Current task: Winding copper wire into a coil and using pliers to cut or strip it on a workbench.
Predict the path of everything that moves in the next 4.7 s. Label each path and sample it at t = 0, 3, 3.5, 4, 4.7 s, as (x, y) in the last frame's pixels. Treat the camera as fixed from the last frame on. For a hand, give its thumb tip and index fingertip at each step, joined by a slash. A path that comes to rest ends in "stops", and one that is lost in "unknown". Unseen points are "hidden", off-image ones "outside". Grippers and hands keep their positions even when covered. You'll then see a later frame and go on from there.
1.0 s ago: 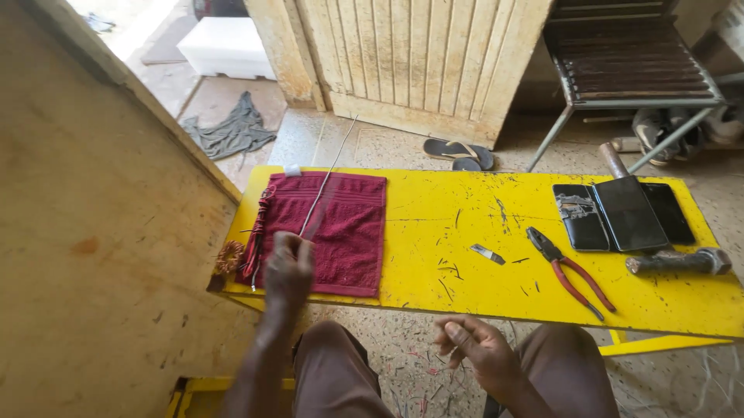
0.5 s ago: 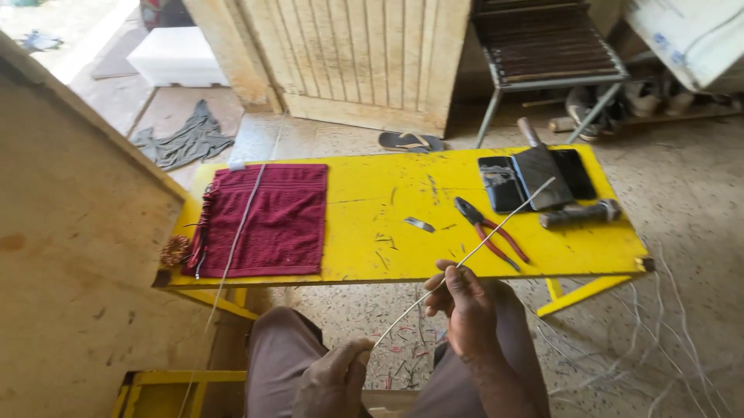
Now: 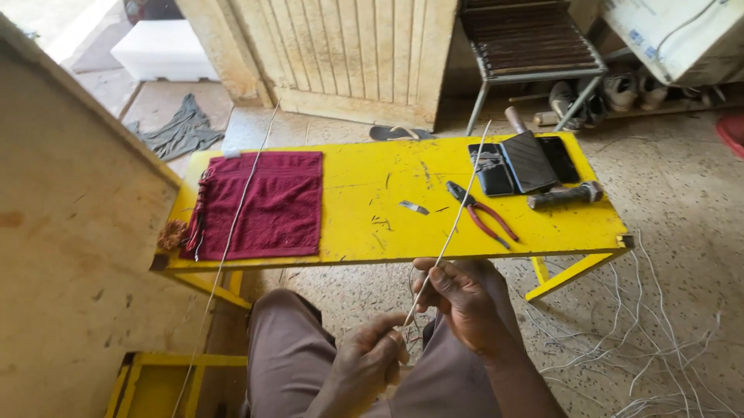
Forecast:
long grey wire: (443, 251) (270, 221) stops
right hand: (434, 272)/(414, 269) (522, 183)/(514, 183) (413, 220)/(407, 216) (407, 225)/(405, 220) (407, 223)/(406, 217)

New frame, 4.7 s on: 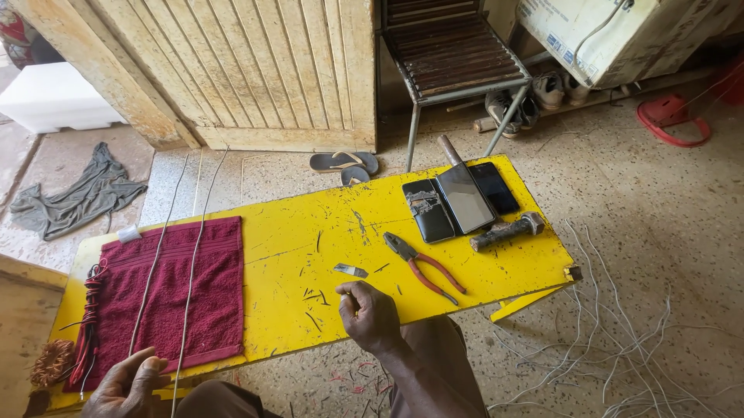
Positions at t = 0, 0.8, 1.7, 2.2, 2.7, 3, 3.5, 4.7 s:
red and black wire bundle: (88, 325) (88, 325) (107, 301) (276, 396) outside outside outside outside
left hand: (155, 357)/(155, 348) (16, 417)/(20, 398) (87, 336)/(85, 332) (266, 417)/(264, 416) outside outside outside outside
right hand: (340, 298)/(340, 288) (348, 299)/(344, 289) (344, 295)/(339, 289) outside outside outside outside outside

